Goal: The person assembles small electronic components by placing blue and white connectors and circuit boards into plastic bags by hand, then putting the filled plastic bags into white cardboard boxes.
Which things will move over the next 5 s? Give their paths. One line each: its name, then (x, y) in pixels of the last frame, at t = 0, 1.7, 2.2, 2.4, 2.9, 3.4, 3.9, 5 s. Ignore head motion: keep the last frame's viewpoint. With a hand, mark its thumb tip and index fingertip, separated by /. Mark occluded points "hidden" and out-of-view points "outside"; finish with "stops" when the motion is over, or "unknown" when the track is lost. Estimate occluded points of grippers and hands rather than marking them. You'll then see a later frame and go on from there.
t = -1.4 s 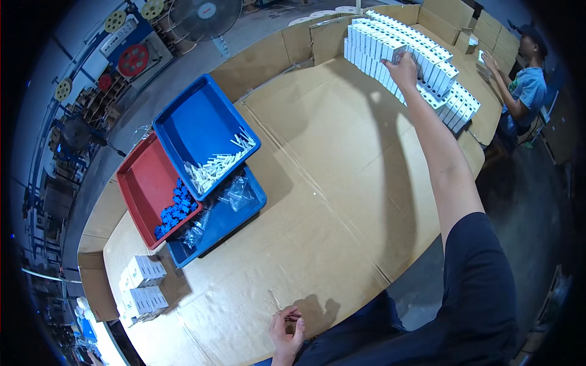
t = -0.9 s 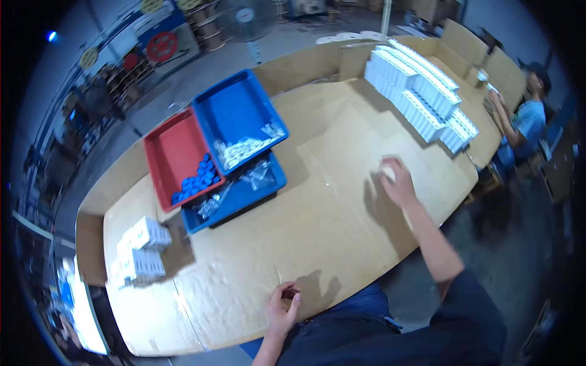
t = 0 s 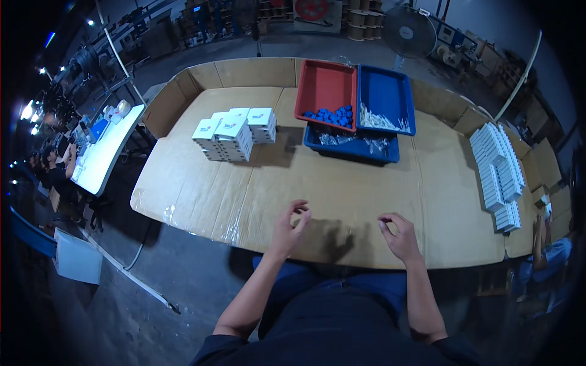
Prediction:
white box base with compartments: hidden (304, 114) (376, 225) (366, 247) (370, 238) (364, 231) (353, 232) (342, 230)
white square box lid: hidden (309, 112) (381, 227) (371, 250) (375, 241) (368, 233) (358, 235) (347, 230)
left hand: (310, 214)/(306, 203) (290, 218)/(277, 205) (323, 223)/(332, 222) (357, 235)/(369, 243) (366, 234)/(373, 244) (362, 227)/(368, 236) (349, 230)/(358, 237) (345, 236)/(340, 215)
right hand: (382, 224)/(383, 219) (315, 104)/(313, 93) (394, 211)/(388, 193) (377, 240)/(378, 222) (365, 258)/(381, 223) (368, 248)/(370, 220) (363, 249)/(362, 222) (349, 251)/(349, 231)

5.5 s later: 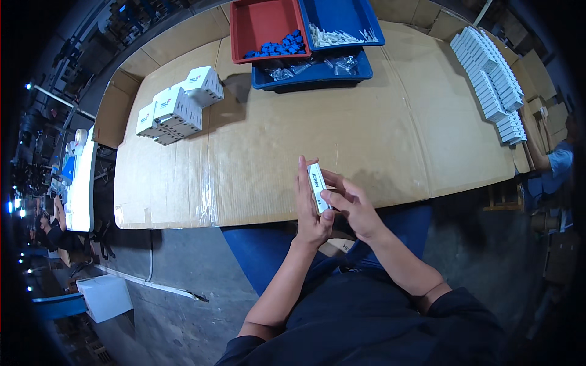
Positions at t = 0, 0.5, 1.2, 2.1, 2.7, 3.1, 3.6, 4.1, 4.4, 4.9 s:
white box base with compartments: (317, 188) (312, 194) (312, 203) (327, 196) (332, 182) (309, 185) (309, 186) (301, 189) (318, 188) (304, 192)
white square box lid: (323, 186) (318, 192) (319, 199) (337, 196) (338, 178) (320, 183) (316, 184) (310, 187) (324, 186) (312, 190)
left hand: (333, 208)/(300, 159) (320, 219)/(298, 169) (310, 221)/(305, 179) (316, 189)/(347, 184) (349, 202)/(315, 166) (300, 181)/(312, 170) (304, 182)/(325, 188) (298, 187)/(313, 181) (335, 212)/(299, 166) (303, 194)/(295, 166)
right hand: (324, 192)/(320, 175) (316, 203)/(313, 184) (323, 206)/(314, 188) (326, 229)/(326, 174) (372, 185)/(328, 163) (331, 208)/(323, 174) (329, 201)/(324, 180) (325, 205)/(316, 181) (336, 189)/(323, 185) (323, 221)/(317, 189)

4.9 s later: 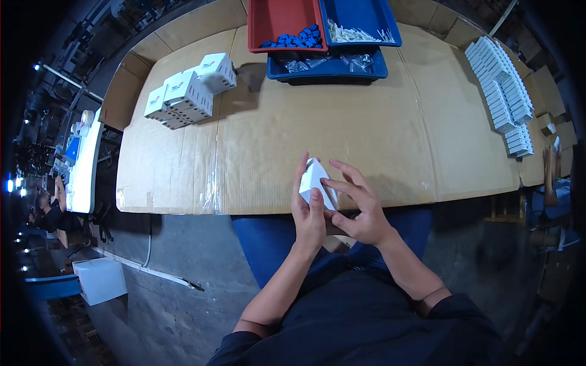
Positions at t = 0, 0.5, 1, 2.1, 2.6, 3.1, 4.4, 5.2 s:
white box base with compartments: (314, 184) (311, 182) (313, 186) (324, 196) (322, 201) (318, 189) (308, 173) (316, 136)
white square box lid: (322, 183) (320, 183) (320, 186) (330, 195) (330, 195) (326, 188) (368, 180) (364, 141)
left hand: (314, 186)/(306, 157) (305, 200)/(303, 158) (306, 205)/(307, 165) (340, 228)/(309, 169) (323, 223)/(316, 178) (306, 196)/(309, 164) (300, 192)/(288, 166) (330, 174)/(317, 150)
right hand: (330, 215)/(327, 182) (326, 210)/(324, 176) (327, 214)/(325, 182) (325, 200)/(323, 176) (332, 205)/(325, 182) (332, 224)/(331, 182) (360, 208)/(366, 188) (364, 72)/(365, 67)

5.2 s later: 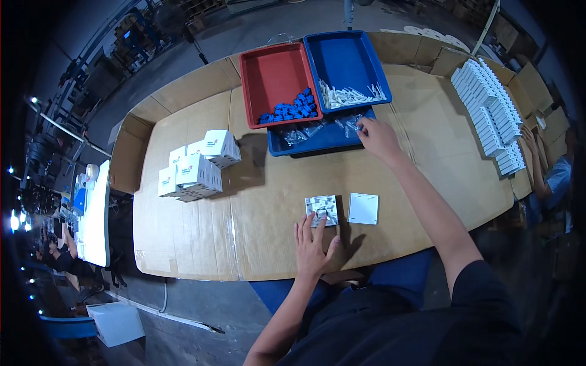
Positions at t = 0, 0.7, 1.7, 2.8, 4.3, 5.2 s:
small clear plastic bag: (352, 124) (356, 128) (390, 218) (346, 223) (337, 217) (331, 232)
left hand: (337, 238)/(324, 218) (332, 239)/(321, 222) (369, 218)/(361, 215) (335, 219)/(350, 228) (346, 224)/(338, 203) (324, 225)/(339, 220)
right hand: (360, 133)/(360, 128) (367, 132)/(365, 129) (398, 225)/(398, 222) (361, 223)/(355, 219) (344, 211)/(346, 209) (357, 97)/(358, 97)

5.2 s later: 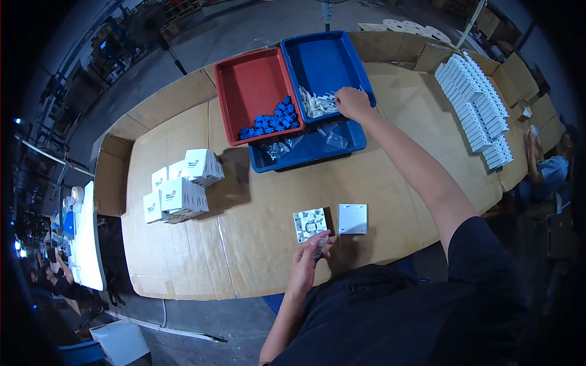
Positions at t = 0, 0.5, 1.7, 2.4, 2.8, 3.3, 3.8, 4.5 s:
small clear plastic bag: (320, 246) (324, 239) (329, 207) (324, 213) (346, 241) (338, 241) (318, 225) (332, 221)
small white connector: hidden hidden hidden hidden hidden (318, 104) (337, 91) (331, 212)
left hand: (313, 240)/(327, 233) (318, 232)/(330, 225) (319, 198)/(336, 197) (299, 205)/(329, 197) (345, 246)/(355, 233) (328, 232)/(345, 231) (298, 221)/(321, 213) (320, 212)/(336, 210)
right hand: (337, 101)/(338, 101) (332, 103)/(333, 98) (338, 199)/(335, 199) (344, 177)/(333, 184) (351, 148)/(350, 147) (319, 106)/(315, 101) (335, 93)/(334, 91) (339, 213)/(334, 210)

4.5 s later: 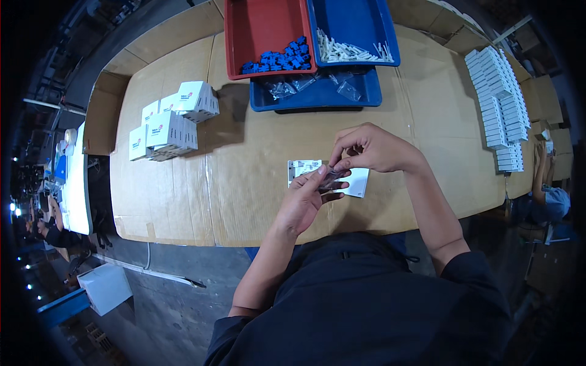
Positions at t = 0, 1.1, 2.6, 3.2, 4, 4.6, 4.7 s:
small clear plastic bag: (331, 178) (322, 183) (325, 194) (310, 189) (312, 176) (315, 182) (313, 184)
small white connector: (331, 167) (316, 192) (321, 202) (307, 199) (308, 185) (312, 186) (310, 190)
small white connector: hidden hidden hidden (347, 34) (314, 160) (315, 174) (310, 173)
left hand: (319, 166)/(337, 167) (309, 170)/(330, 172) (314, 180)/(336, 185) (296, 178)/(318, 178) (295, 162)/(319, 161) (301, 165)/(320, 167) (299, 166)/(318, 168)
right hand: (340, 170)/(335, 166) (334, 148)/(326, 150) (337, 49)/(339, 46) (347, 28)/(345, 32) (319, 158)/(317, 153) (320, 173)/(315, 169) (318, 175)/(314, 176)

